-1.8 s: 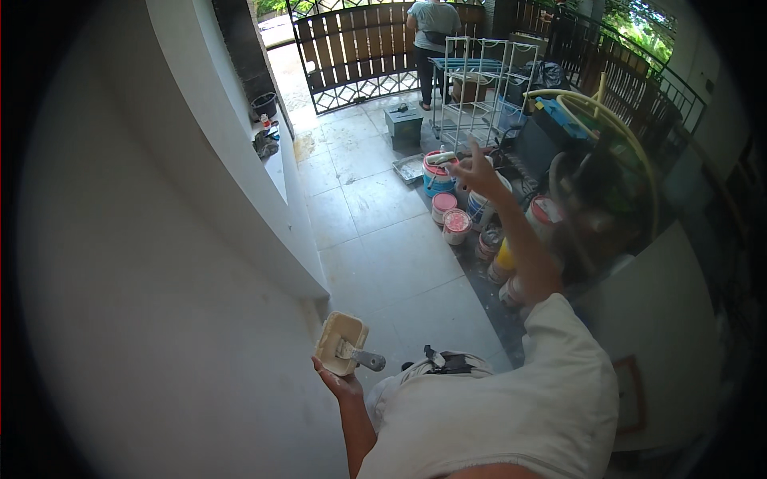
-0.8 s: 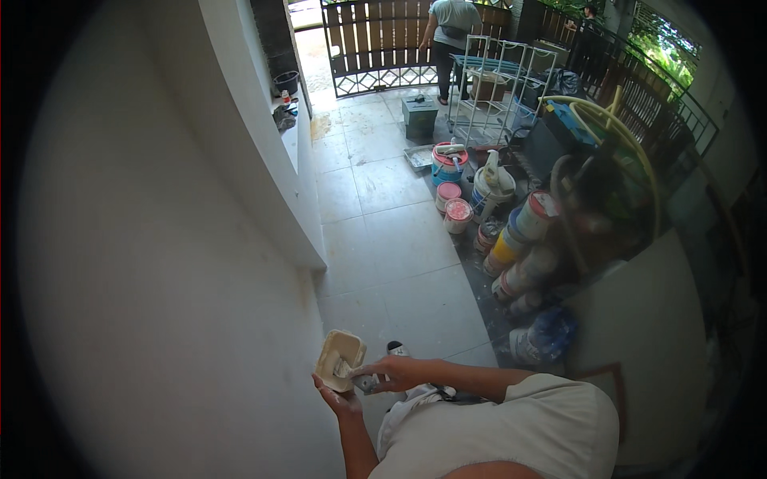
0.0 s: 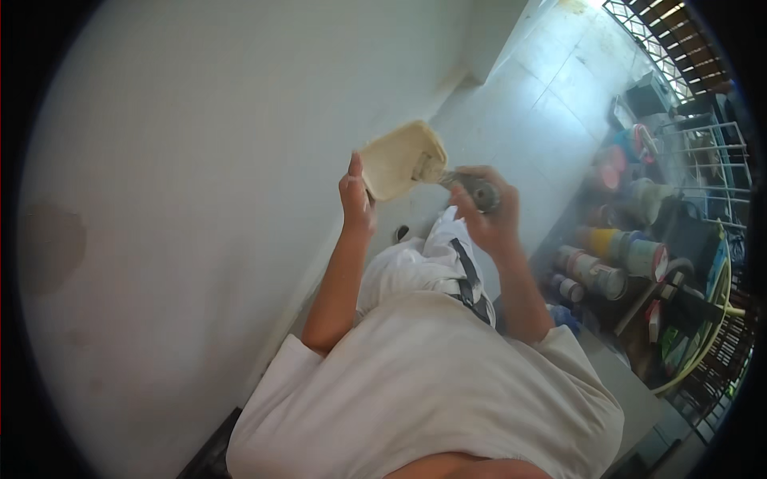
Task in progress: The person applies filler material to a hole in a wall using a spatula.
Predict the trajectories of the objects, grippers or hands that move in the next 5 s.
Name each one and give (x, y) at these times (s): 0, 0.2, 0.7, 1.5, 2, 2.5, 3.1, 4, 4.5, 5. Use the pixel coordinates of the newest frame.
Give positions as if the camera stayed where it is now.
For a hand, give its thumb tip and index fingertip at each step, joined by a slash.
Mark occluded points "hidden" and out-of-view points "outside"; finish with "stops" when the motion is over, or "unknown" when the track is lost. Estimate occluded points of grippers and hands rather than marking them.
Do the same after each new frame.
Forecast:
beige plastic filler tub: (401, 159) (405, 159) (423, 160) (460, 118) (484, 93) (459, 101) (393, 122) (362, 170) (363, 187) (368, 193)
gray-handled metal spatula: (453, 181) (461, 182) (480, 191) (481, 141) (520, 116) (485, 135) (428, 147) (413, 161) stops
left hand: (346, 160)/(369, 153) (352, 154)/(373, 149) (369, 150)/(391, 146) (425, 98)/(443, 102) (452, 71)/(467, 78) (426, 75)/(443, 82) (345, 115)/(363, 112) (337, 202)/(340, 183) (351, 224)/(353, 206) (360, 231)/(357, 216)
right hand: (452, 188)/(456, 175) (461, 188)/(464, 182) (481, 203)/(492, 188) (486, 172)/(481, 138) (507, 130)/(528, 130) (474, 151)/(481, 136) (427, 165)/(429, 151) (430, 173)/(417, 161) (433, 170)/(417, 160) (432, 162)/(414, 157)

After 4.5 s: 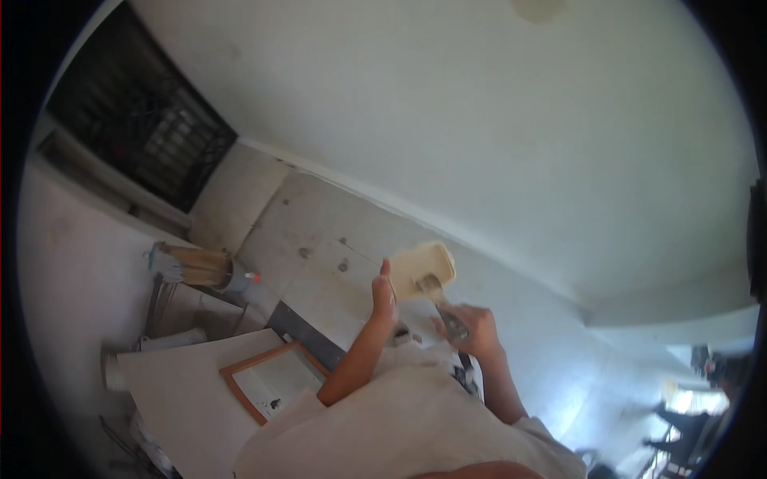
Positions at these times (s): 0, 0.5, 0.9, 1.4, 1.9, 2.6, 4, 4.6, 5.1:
beige plastic filler tub: (421, 269) (416, 275) (443, 242) (477, 245) (490, 233) (490, 214) (528, 239) (556, 244) (602, 259)
gray-handled metal spatula: (442, 307) (448, 308) (475, 279) (515, 301) (553, 255) (561, 238) (553, 278) (581, 287) (628, 310)
left hand: (385, 268)/(403, 265) (381, 276)/(395, 270) (404, 238)/(415, 230) (436, 229)/(449, 225) (458, 224)/(469, 219) (462, 183)/(473, 190) (509, 208)/(517, 218) (543, 205)/(549, 216) (594, 222)/(599, 232)
right hand: (441, 326)/(445, 311) (448, 324)/(448, 307) (477, 294)/(475, 276) (517, 320)/(518, 299) (573, 261)/(561, 255) (578, 234)/(570, 236) (570, 285)/(562, 281) (583, 302)/(585, 293) (629, 330)/(628, 318)

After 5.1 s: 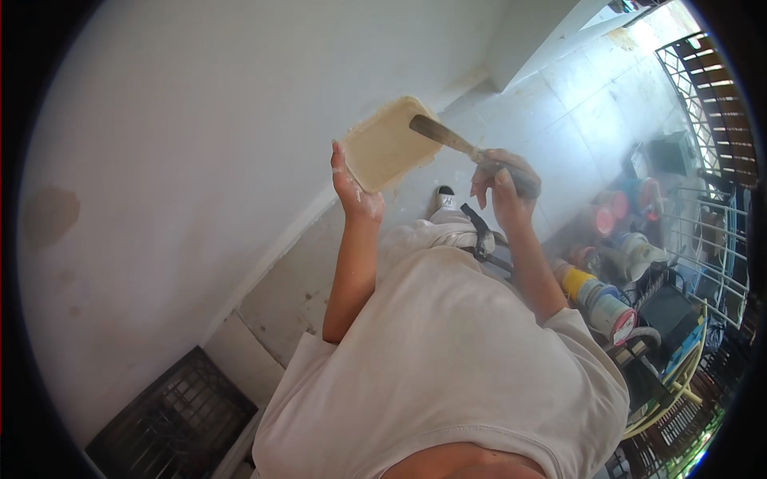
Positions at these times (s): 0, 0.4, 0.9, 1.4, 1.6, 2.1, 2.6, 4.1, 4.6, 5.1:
beige plastic filler tub: (389, 144) (411, 141) (442, 111) (453, 109) (446, 108) (408, 128) (417, 138) (382, 124) (386, 125) (398, 98)
gray-handled metal spatula: (473, 152) (488, 144) (510, 133) (496, 143) (498, 137) (481, 133) (485, 138) outside outside outside
left hand: (331, 146)/(355, 129) (363, 135)/(386, 124) (396, 103)/(422, 97) (410, 88)/(430, 87) (400, 97)/(421, 94) (362, 135)/(385, 123) (373, 133)/(399, 131) (336, 136)/(352, 125) (342, 136)/(359, 124) (353, 89)/(372, 88)
right hand: (501, 172)/(486, 153) (514, 145)/(495, 140) (536, 153)/(521, 134) (517, 157)/(506, 142) (525, 150)/(509, 138) (511, 133)/(490, 128) (532, 145)/(507, 136) outside/(399, 4) outside outside

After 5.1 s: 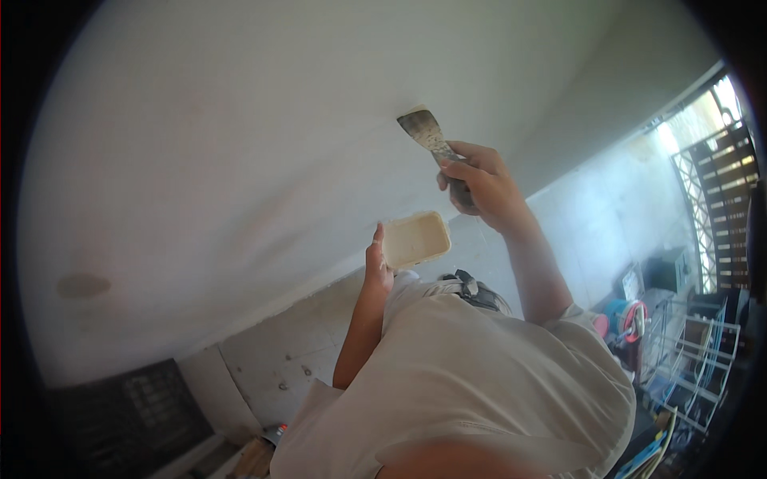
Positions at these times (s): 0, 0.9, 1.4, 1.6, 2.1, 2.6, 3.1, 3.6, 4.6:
beige plastic filler tub: (415, 239) (425, 248) (428, 250) (428, 252) (425, 250) (431, 253) (427, 258) (401, 314) (311, 337)
gray-handled metal spatula: (440, 152) (487, 178) (493, 215) (479, 203) (494, 250) (440, 287) (435, 294) (410, 349) (310, 366)
left hand: (378, 225)/(396, 222) (404, 218)/(419, 226) (407, 218)/(421, 227) (408, 219)/(422, 228) (406, 220)/(422, 228) (417, 216)/(435, 229) (415, 219)/(433, 234) (385, 288)/(404, 296) (293, 316)/(314, 321)
right hand: (446, 162)/(442, 168) (495, 194)/(482, 179) (505, 235)/(493, 218) (489, 216)/(479, 201) (483, 282)/(497, 256) (421, 301)/(442, 287) (412, 309)/(439, 296) (396, 364)/(416, 345) (307, 382)/(317, 366)

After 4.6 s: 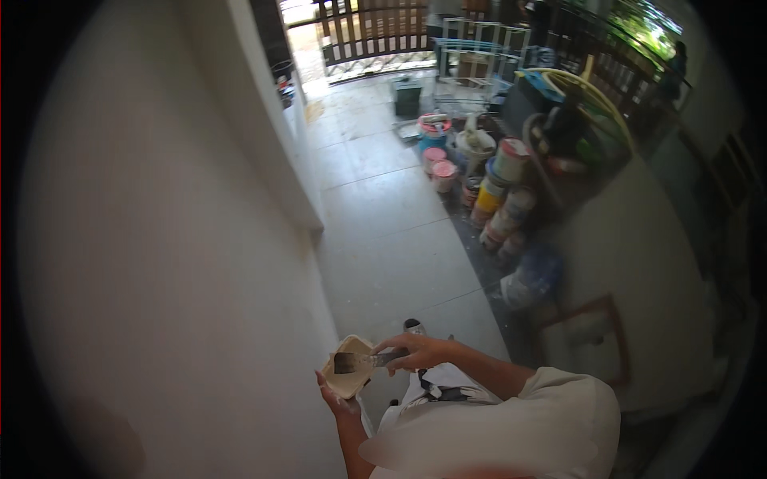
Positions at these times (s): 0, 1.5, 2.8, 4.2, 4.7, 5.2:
beige plastic filler tub: (349, 366) (365, 433) (327, 421) (317, 415) (320, 413) (324, 409)
gray-handled metal spatula: (372, 360) (378, 418) (330, 402) (320, 394) (336, 414) (376, 415)
left hand: (316, 373)/(332, 360) (367, 470)/(351, 446) (318, 454)/(310, 433) (309, 454)/(300, 432) (307, 452)/(302, 428) (301, 444)/(301, 425)
right hand: (391, 368)/(375, 355) (386, 406)/(369, 407) (103, 299)/(88, 226) (304, 355)/(281, 351) (348, 411)/(331, 406) (396, 405)/(375, 415)

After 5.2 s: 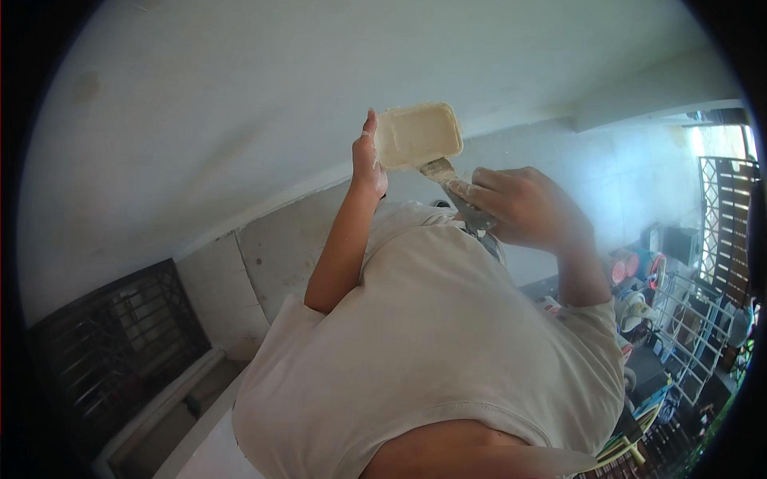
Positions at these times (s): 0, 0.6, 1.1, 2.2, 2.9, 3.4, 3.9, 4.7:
beige plastic filler tub: (417, 135) (413, 131) (410, 127) (401, 134) (370, 136) (376, 142) (377, 149) (377, 156)
gray-handled metal spatula: (457, 192) (472, 143) (482, 179) (557, 38) outside outside outside outside
left hand: (369, 111)/(386, 112) (365, 117)/(386, 115) (364, 118)/(386, 118) (350, 126)/(375, 126) (321, 135)/(343, 130) (329, 140)/(349, 136) (331, 150)/(352, 143) (335, 163)/(353, 154)
right hand: (472, 215)/(458, 190) (494, 152)/(497, 147) (497, 183)/(498, 188) (603, 76)/(578, 48) outside outside outside outside

